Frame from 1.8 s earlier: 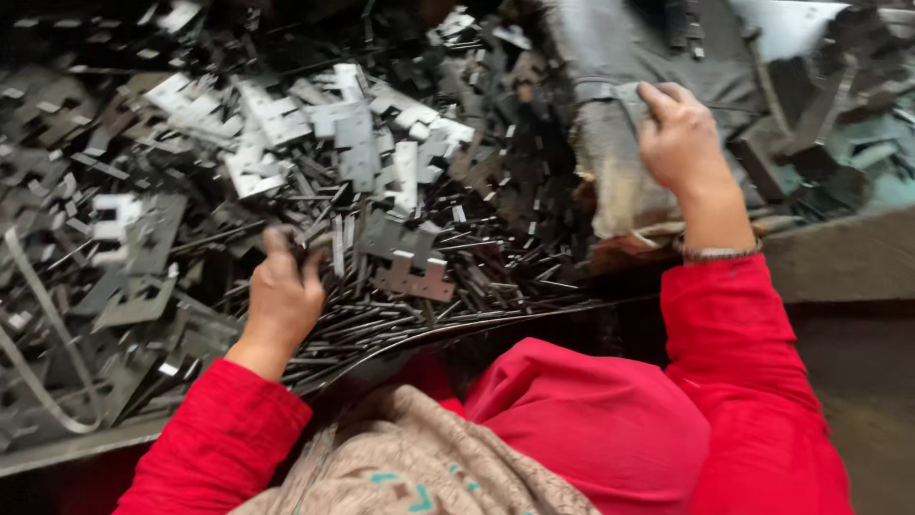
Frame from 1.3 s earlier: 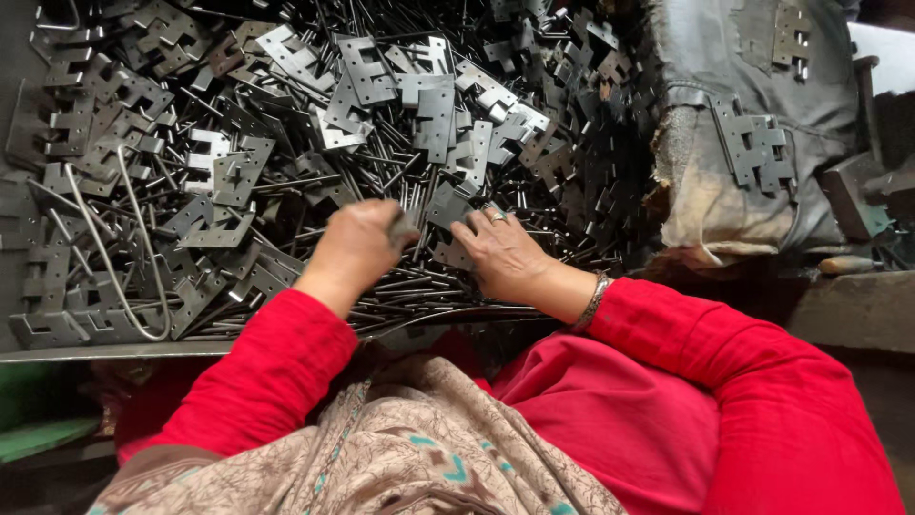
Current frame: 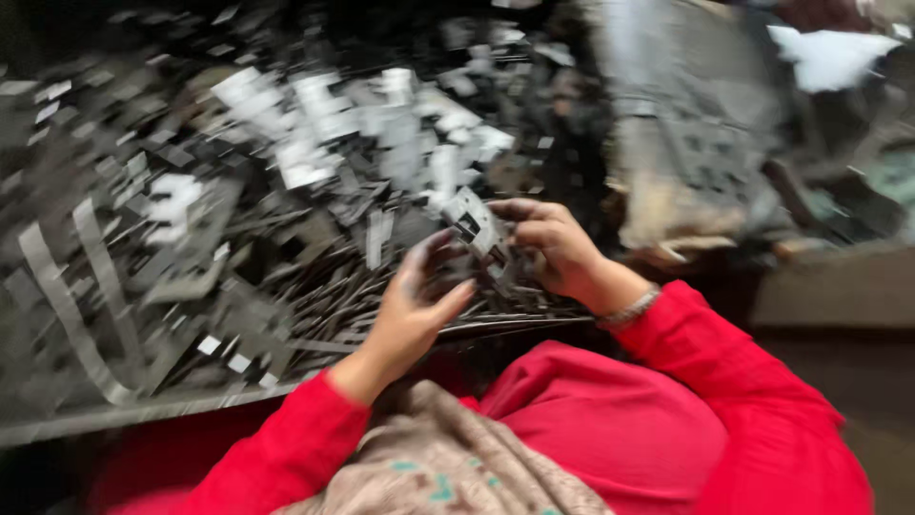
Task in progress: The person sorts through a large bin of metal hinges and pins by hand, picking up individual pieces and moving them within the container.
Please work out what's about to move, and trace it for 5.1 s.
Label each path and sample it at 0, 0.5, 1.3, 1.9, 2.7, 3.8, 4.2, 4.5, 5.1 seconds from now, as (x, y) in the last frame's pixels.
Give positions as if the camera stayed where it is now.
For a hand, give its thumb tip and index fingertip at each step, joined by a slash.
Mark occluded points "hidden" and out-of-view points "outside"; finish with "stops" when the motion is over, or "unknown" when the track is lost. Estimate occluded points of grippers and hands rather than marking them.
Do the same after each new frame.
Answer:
notched steel hinge leaf: (503, 260) (774, 107) (756, 180) (756, 180) hidden hidden hidden hidden hidden
notched steel hinge leaf: (475, 223) (778, 106) (756, 180) (756, 180) hidden hidden hidden hidden hidden
left hand: (465, 288)/(454, 241) (494, 349)/(504, 327) (363, 341)/(361, 313) (352, 351)/(354, 326) (136, 220)/(109, 191) (96, 241)/(55, 200) (112, 261)/(99, 242) (112, 278)/(66, 253) (189, 266)/(99, 244)
right hand: (506, 240)/(482, 207) (758, 136)/(770, 112) (534, 328)/(514, 280) (546, 290)/(531, 241) (565, 248)/(552, 217) (582, 248)/(574, 232) (598, 265)/(585, 244) (600, 276)/(585, 250) (510, 243)/(495, 226)

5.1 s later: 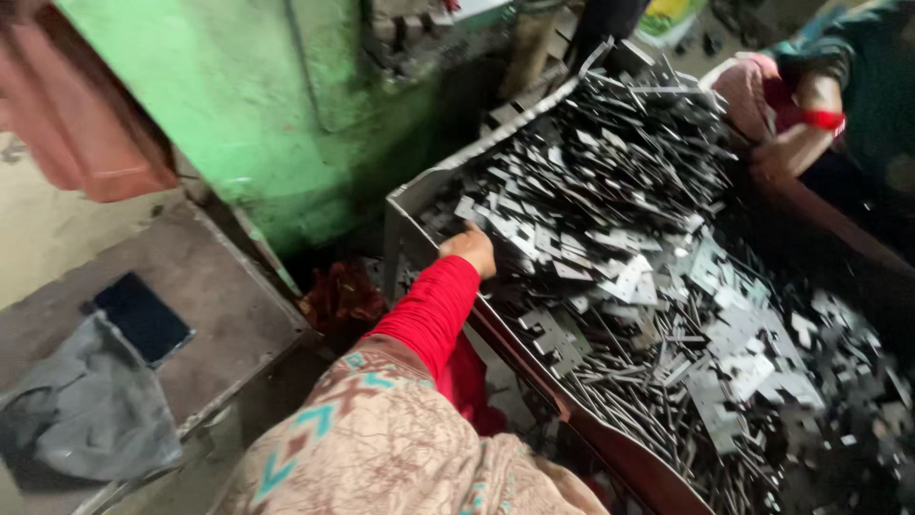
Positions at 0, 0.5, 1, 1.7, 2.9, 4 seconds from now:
U-shaped metal wire hook: hidden (495, 279) (510, 276) (553, 267) (554, 168) (552, 241)
left hand: (485, 264)/(462, 216) (502, 258)/(457, 219) (528, 242)/(501, 221) (572, 341)/(565, 294) (467, 193)/(463, 171) (463, 191)/(451, 163)
right hand: (685, 467)/(682, 441) (684, 465)/(684, 439) (714, 503)/(716, 474) (751, 479)/(736, 452) (585, 211)/(593, 151) (625, 332)/(609, 250)

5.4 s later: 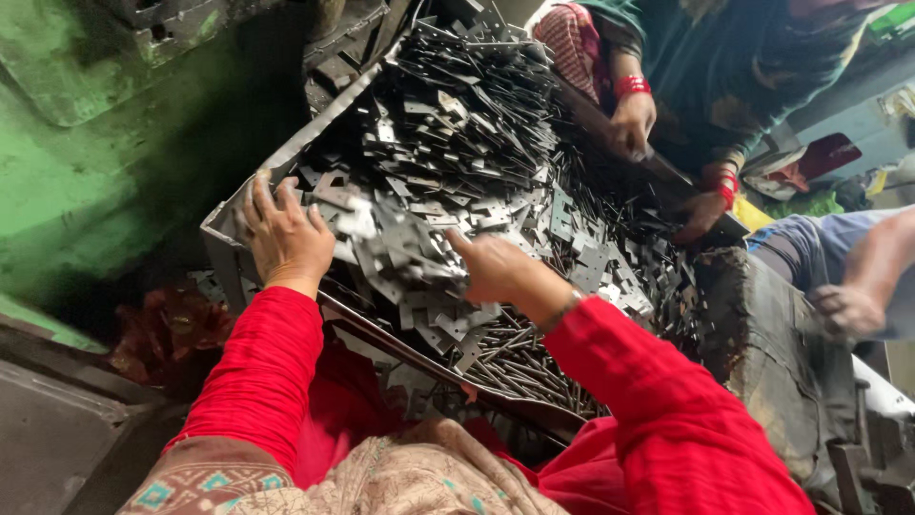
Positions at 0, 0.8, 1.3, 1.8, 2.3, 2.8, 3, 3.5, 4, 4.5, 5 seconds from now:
U-shaped metal wire hook: (422, 250) (518, 242) (595, 315) (684, 277) (441, 247) (463, 273) stops
notched steel hinge leaf: hidden hidden hidden hidden hidden hidden hidden hidden (683, 318) (627, 319) (688, 324)
notched steel hinge leaf: hidden hidden hidden hidden hidden (555, 293) (555, 293) (535, 306) (589, 307) (563, 311) (578, 317)
left hand: (311, 208)/(288, 179) (296, 215)/(278, 197) unknown
right hand: (482, 285)/(451, 229) (544, 311)/(547, 243) (587, 384)/(578, 300) (620, 339)/(647, 296) (500, 310)/(488, 259) (574, 357)/(591, 319) (559, 372)/(585, 337) (587, 361)/(594, 327) (618, 363)/(623, 342) (618, 369)/(626, 345) (594, 387)/(585, 354)

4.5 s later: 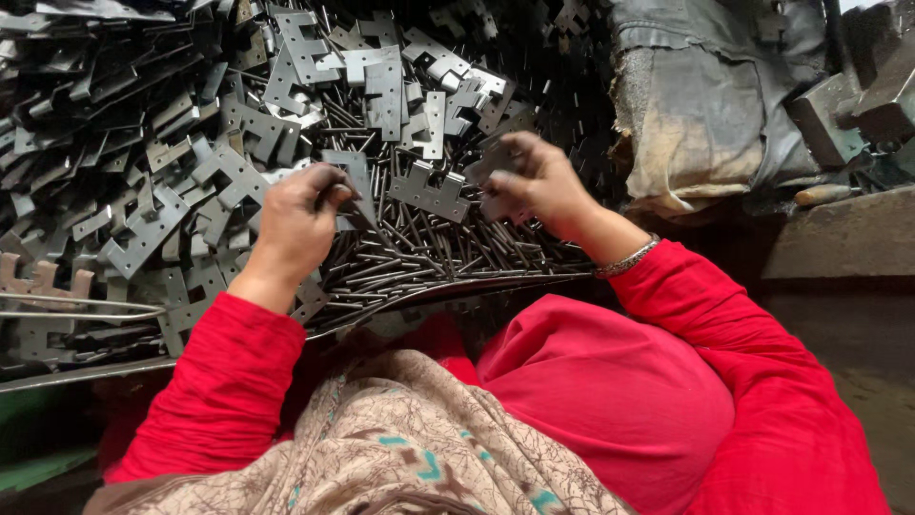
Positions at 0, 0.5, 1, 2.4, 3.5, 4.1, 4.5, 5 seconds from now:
notched steel hinge leaf: (332, 193) (299, 200) (336, 240) (405, 213) (734, 91) hidden hidden hidden
notched steel hinge leaf: (352, 186) (367, 183) (367, 183) (367, 183) (379, 184) (394, 208) (361, 196) (413, 209)
notched steel hinge leaf: (500, 179) (519, 147) (537, 117) (431, 187) (743, 92) hidden hidden hidden
notched steel hinge leaf: hidden hidden hidden hidden hidden (504, 175) (501, 178) (428, 217)
left hand: (335, 183)/(344, 188) (222, 160)/(258, 159) (268, 209)/(345, 186) (371, 178)/(416, 168) (372, 178)/(376, 167) (381, 232)/(374, 204) (373, 194)/(374, 196) (391, 175)/(428, 172)
right hand: (499, 180)/(497, 147) (496, 209)/(468, 182) (527, 141)/(523, 116) (459, 217)/(444, 164) (456, 246)/(458, 188) (510, 183)/(502, 167) (516, 178)/(513, 156) (437, 252)/(419, 190)

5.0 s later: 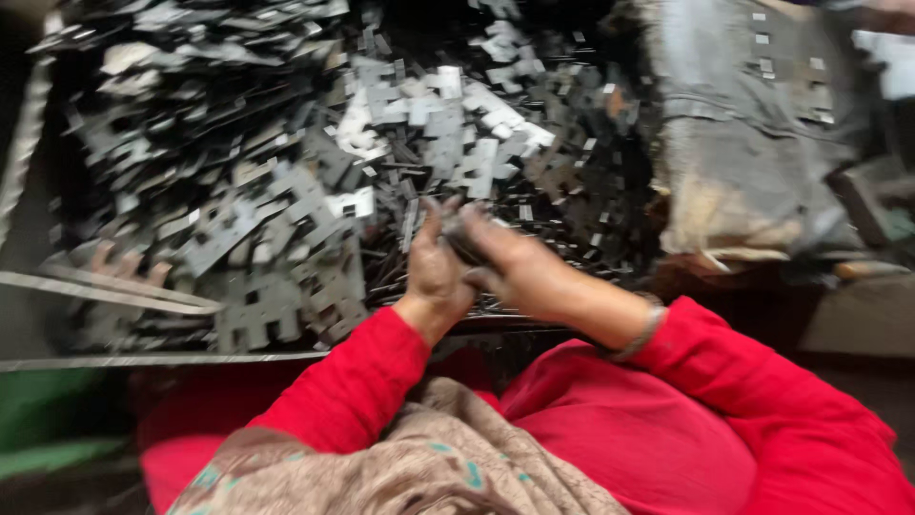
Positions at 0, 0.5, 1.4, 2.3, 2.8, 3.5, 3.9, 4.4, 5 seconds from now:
notched steel hinge leaf: (462, 226) (462, 226) (479, 210) (552, 183) (483, 210) (653, 184) (751, 168) stops
notched steel hinge leaf: (455, 232) (785, 78) (738, 147) hidden hidden hidden hidden hidden hidden
notched steel hinge leaf: (469, 240) (792, 79) (745, 147) hidden hidden hidden hidden hidden hidden
notched steel hinge leaf: (350, 205) (347, 196) (396, 213) (559, 185) (474, 211) (649, 184) (744, 170) stops
notched steel hinge leaf: hidden hidden hidden hidden hidden hidden (374, 116) (403, 169) (430, 194)
notched steel hinge leaf: hidden hidden hidden hidden hidden hidden (508, 131) (513, 235) (572, 175)
left hand: (433, 199)/(468, 200) (344, 238)/(332, 198) (362, 244)/(375, 200) (467, 230)/(473, 219) (502, 211)/(492, 182) (382, 214)/(389, 194) (346, 164)/(330, 136) (414, 187)/(418, 160) (421, 219)/(415, 194)
right hand: (469, 275)/(459, 215) (756, 136)/(786, 81) (504, 218)/(488, 196) (581, 196)/(575, 173) (517, 239)/(498, 198) (745, 142)/(747, 110) (500, 166)/(489, 164) (509, 252)/(511, 242) (584, 163)/(563, 161)

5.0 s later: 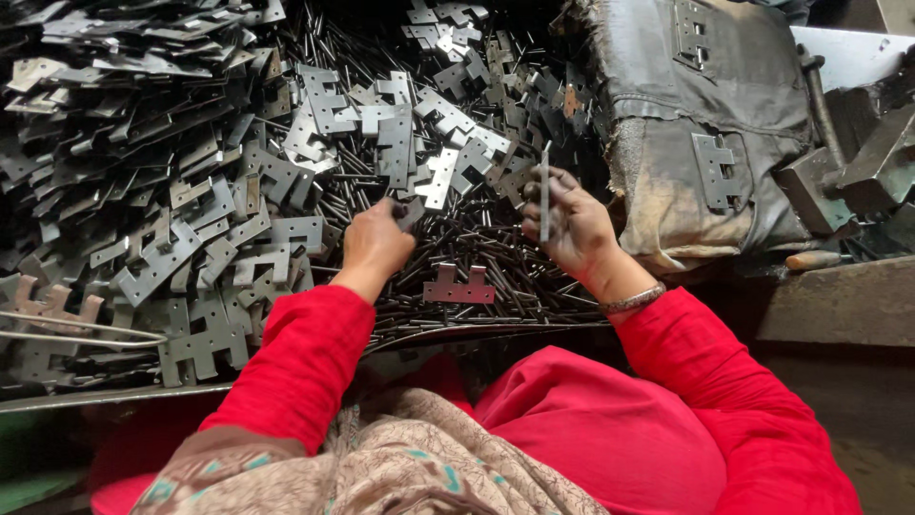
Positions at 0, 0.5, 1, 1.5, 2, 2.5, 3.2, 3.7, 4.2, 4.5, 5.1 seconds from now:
notched steel hinge leaf: (407, 215) (376, 252) (514, 183) (701, 142) (711, 179) hidden hidden hidden hidden hidden hidden
notched steel hinge leaf: (545, 193) (472, 216) (523, 185) (705, 142) (716, 179) hidden hidden hidden hidden hidden hidden
notched steel hinge leaf: (459, 286) (459, 286) (459, 286) (459, 286) (492, 281) (530, 224) (458, 256) (597, 214) (731, 173) (731, 173) hidden
notched steel hinge leaf: hidden hidden hidden hidden (351, 242) (429, 266) (427, 242) (575, 207) (723, 173) (723, 173) hidden
notched steel hinge leaf: hidden hidden hidden hidden hidden hidden hidden (319, 155) (317, 162) (418, 263) hidden
notched steel hinge leaf: hidden hidden hidden hidden hidden (442, 177) (442, 177) (442, 177) (434, 185) (453, 180) (510, 221)
left hand: (402, 235)/(395, 210) (416, 224)/(419, 209) (407, 243)/(379, 197) (279, 225)/(283, 215) (337, 232)/(351, 202) (405, 276)/(414, 256) (450, 227)/(472, 221) (344, 190)/(316, 167) (312, 195)/(325, 150) (384, 261)/(404, 241) (399, 297)/(408, 287)
right hand: (559, 175)/(539, 174) (505, 224)/(490, 172) (560, 203)/(548, 164) (668, 184)/(671, 146) (492, 288)/(491, 276) (553, 213)/(556, 192) (474, 289)/(443, 240) (758, 166)/(792, 112) (469, 178)/(414, 168) (478, 190)/(443, 180) (524, 235)/(498, 203)

